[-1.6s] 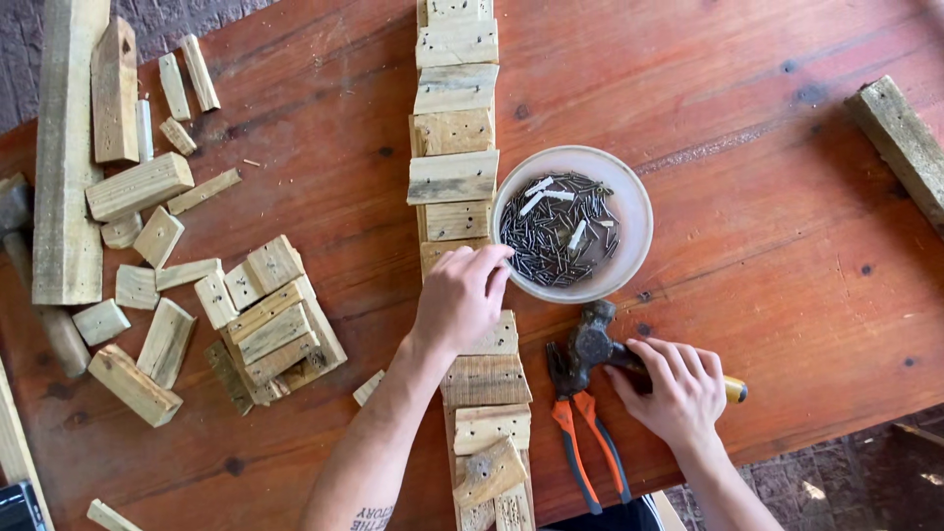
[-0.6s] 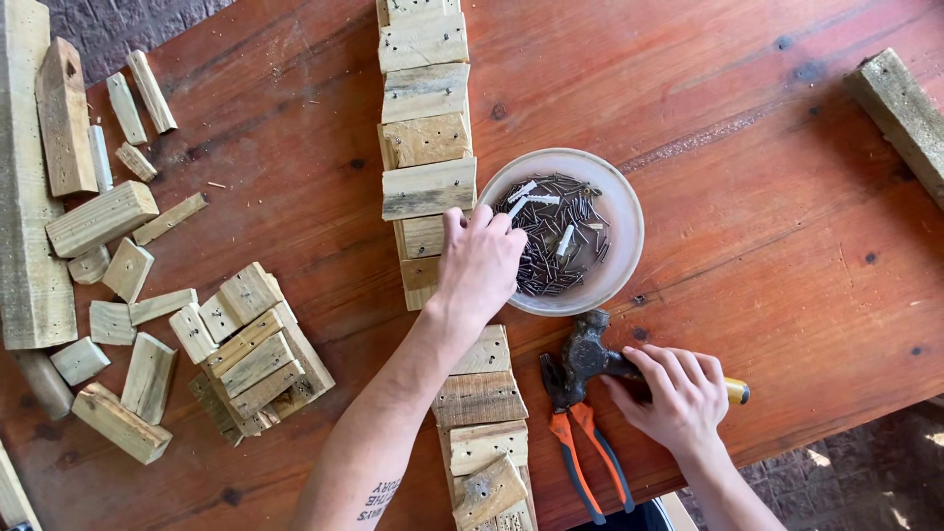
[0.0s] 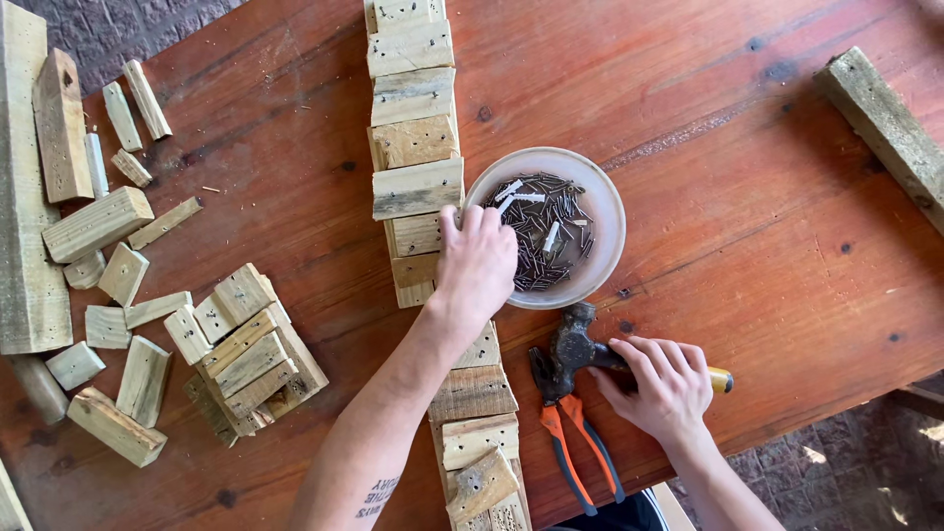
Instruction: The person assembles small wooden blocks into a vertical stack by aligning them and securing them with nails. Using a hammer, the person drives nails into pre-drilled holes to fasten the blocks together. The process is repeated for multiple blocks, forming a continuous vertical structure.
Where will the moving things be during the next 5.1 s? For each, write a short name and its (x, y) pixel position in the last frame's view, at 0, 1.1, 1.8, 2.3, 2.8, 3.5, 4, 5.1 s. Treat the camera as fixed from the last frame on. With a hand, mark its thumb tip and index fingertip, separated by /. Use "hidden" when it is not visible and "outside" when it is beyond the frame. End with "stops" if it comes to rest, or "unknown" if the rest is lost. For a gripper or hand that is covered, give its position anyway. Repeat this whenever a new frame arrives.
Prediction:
ball-peen hammer with yellow handle: (609, 357) (609, 357) (610, 356) (583, 388) (581, 443) (563, 446) (553, 404) (522, 388)
short strip of nailed wooden blocks with pointed end: (478, 429) (478, 429) (478, 429) (478, 429) (478, 429) (477, 432) (468, 413) (465, 409)
small metal nail: hidden (488, 382) (495, 380) (495, 390) (496, 385) hidden hidden (469, 356)
left hand: (494, 251)/(502, 245) (480, 389)/(486, 393) (491, 383)/(491, 369) (496, 390)/(488, 369) (496, 385)/(495, 371) (450, 508)/(423, 464) (446, 487)/(419, 452) (478, 362)/(471, 359)
right hand: (592, 360)/(613, 343) (597, 364)/(611, 344) (592, 365)/(611, 337) (578, 406)/(595, 403) (580, 447)/(563, 465) (541, 453)/(532, 422) (531, 410)/(519, 392) (513, 374)/(509, 402)

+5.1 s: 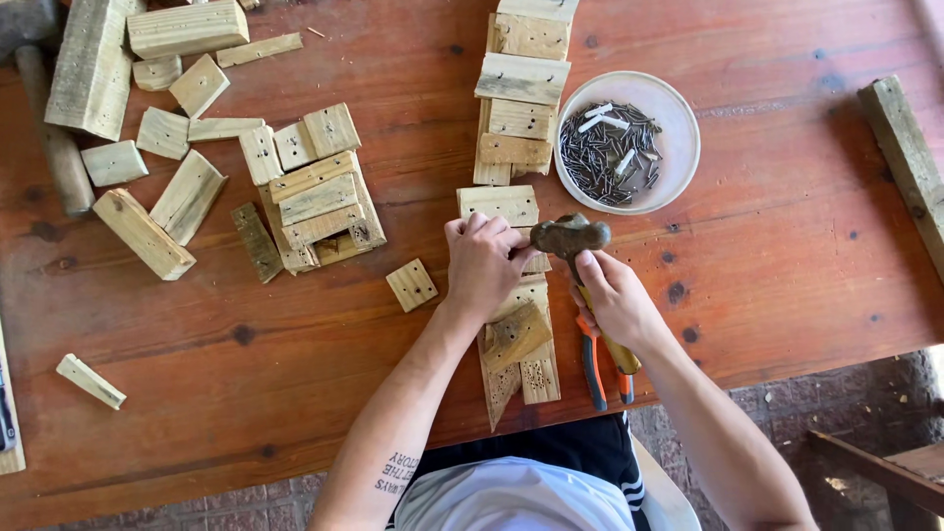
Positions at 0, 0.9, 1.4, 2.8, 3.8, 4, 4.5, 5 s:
ball-peen hammer with yellow handle: (586, 268) (577, 268) (637, 259) (643, 269) (634, 271) (635, 270) (621, 280) (577, 276)
small metal nail: hidden hidden hidden hidden (515, 209) (483, 228) (468, 250) (473, 248)
left hand: (536, 253)/(529, 249) (517, 295)/(511, 273) (522, 288)/(514, 264) (573, 160)/(577, 156) (507, 216)/(508, 207) (475, 233)/(474, 226) (462, 248)/(469, 247) (471, 250)/(475, 249)
right hand: (583, 252)/(567, 283) (575, 260)/(576, 291) (640, 268)/(638, 263) (628, 276)/(640, 259) (623, 282)/(635, 260) (627, 279)/(638, 260) (612, 292)/(620, 273) (577, 292)/(574, 283)

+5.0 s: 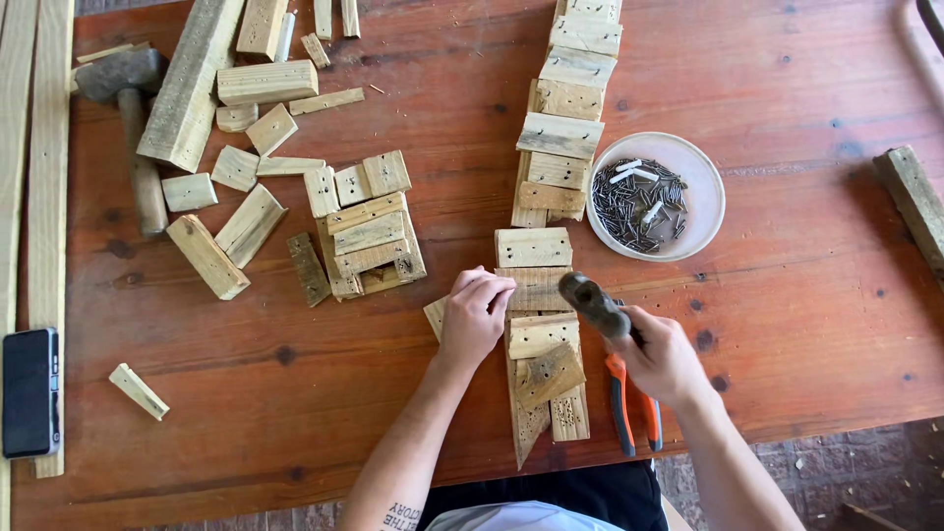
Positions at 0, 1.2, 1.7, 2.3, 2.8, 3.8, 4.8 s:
ball-peen hammer with yellow handle: (612, 320) (566, 294) (557, 302) (554, 294) (553, 303) (553, 295) (673, 319)
left hand: (510, 289)/(514, 289) (516, 301)/(502, 278) (547, 348)/(525, 303) (543, 349)/(526, 303) (540, 347)/(528, 304) (538, 346)/(529, 302) (539, 269)/(538, 269)
right hand: (612, 335)/(609, 327) (564, 297)/(570, 326) (557, 314)/(563, 331) (556, 302)/(557, 307) (560, 319)/(553, 315) (553, 305)/(555, 314) (656, 326)/(671, 308)

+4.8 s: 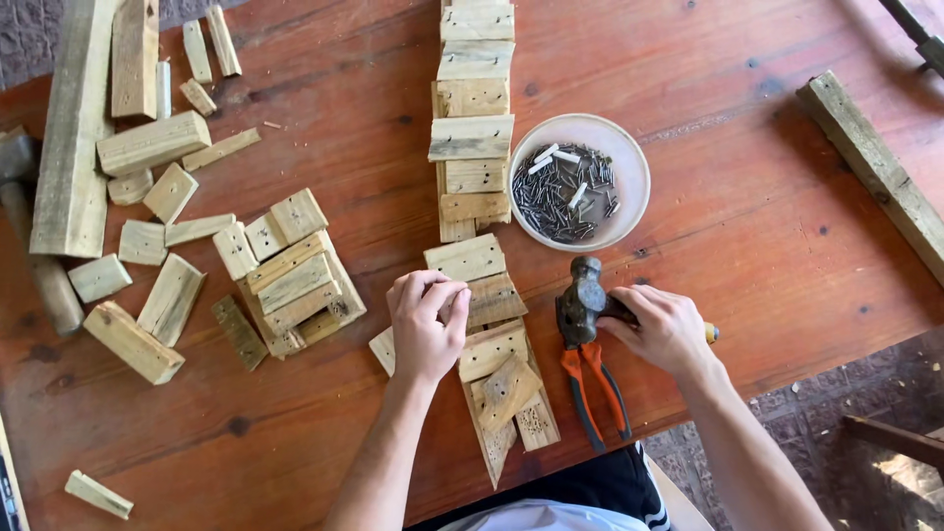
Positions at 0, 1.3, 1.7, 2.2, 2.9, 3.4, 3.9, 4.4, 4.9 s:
left hand: (464, 291)/(464, 291) (538, 204)/(560, 194) (548, 208)/(558, 181) (558, 214)/(547, 195) (558, 200)/(561, 190) (551, 187)/(556, 186) (549, 192)/(552, 186) (558, 194)/(562, 184) (579, 186)/(579, 190)
right hand: (600, 317)/(611, 296) (578, 321)/(599, 293) (578, 320)/(597, 293) (577, 321)/(597, 294) (577, 320)/(596, 292) (578, 320)/(597, 293) (581, 322)/(599, 294) (577, 321)/(599, 295) (576, 316)/(597, 291)

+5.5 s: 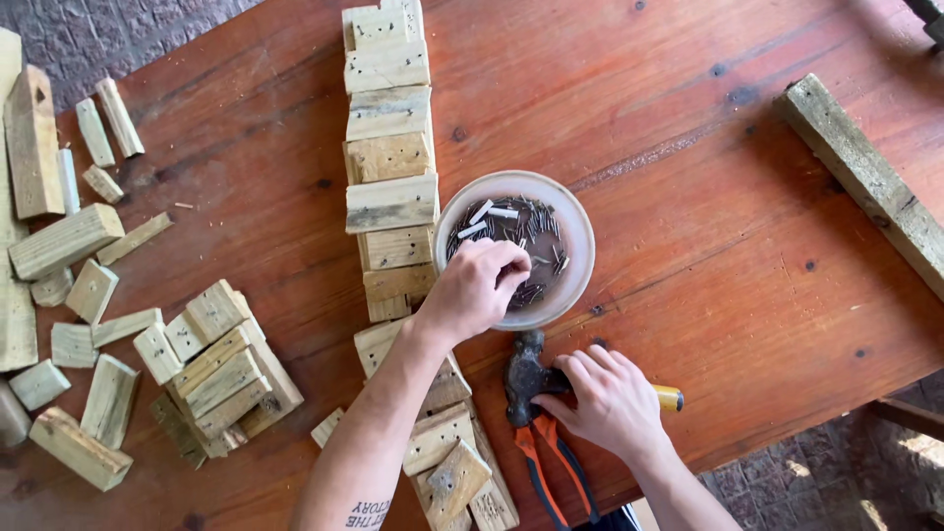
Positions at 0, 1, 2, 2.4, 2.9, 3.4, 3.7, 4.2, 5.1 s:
ball-peen hammer with yellow handle: (561, 382) (576, 399) (514, 445) (531, 461) (521, 457) (548, 443) (551, 443) (540, 443) (521, 458)
small metal nail: hidden (398, 485) (404, 471) (406, 454) (414, 454) (449, 422) (451, 416) (457, 411) hidden
left hand: (523, 275)/(525, 274) (392, 493)/(389, 476) (398, 479)/(398, 477) (398, 462)/(401, 461) (409, 461)/(411, 462) (439, 429)/(445, 429) (448, 423)/(446, 424) (461, 422)/(451, 413) (436, 495)/(433, 468)
right hand: (532, 397)/(557, 367) (576, 411)/(571, 392) (487, 443)/(490, 439) (503, 460)/(499, 450) (495, 450)/(495, 452) (528, 441)/(529, 450) (529, 440)/(529, 453) (530, 443)/(523, 452) (515, 469)/(519, 489)

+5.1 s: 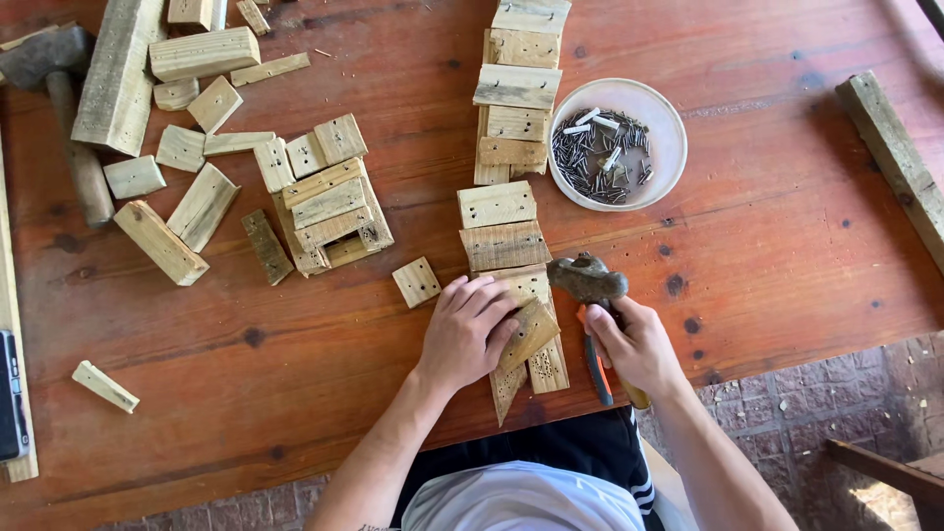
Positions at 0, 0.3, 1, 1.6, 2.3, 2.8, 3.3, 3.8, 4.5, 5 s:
ball-peen hammer with yellow handle: (600, 302) (584, 306) (574, 296) (596, 290) (632, 289) (631, 280) stops
left hand: (520, 320)/(518, 301) (520, 318)/(517, 303) (515, 314)/(516, 302) (518, 308)/(518, 302) (531, 278)/(530, 275) (571, 160)/(563, 155) (552, 169)/(563, 161) (547, 162)/(556, 156) (589, 158)/(603, 140) (558, 144)/(567, 131)
right hand: (596, 308)/(592, 332) (574, 317)/(581, 331) (561, 313)/(571, 314) (586, 306)/(595, 309) (613, 297)/(625, 264) (605, 295)/(624, 261) stops

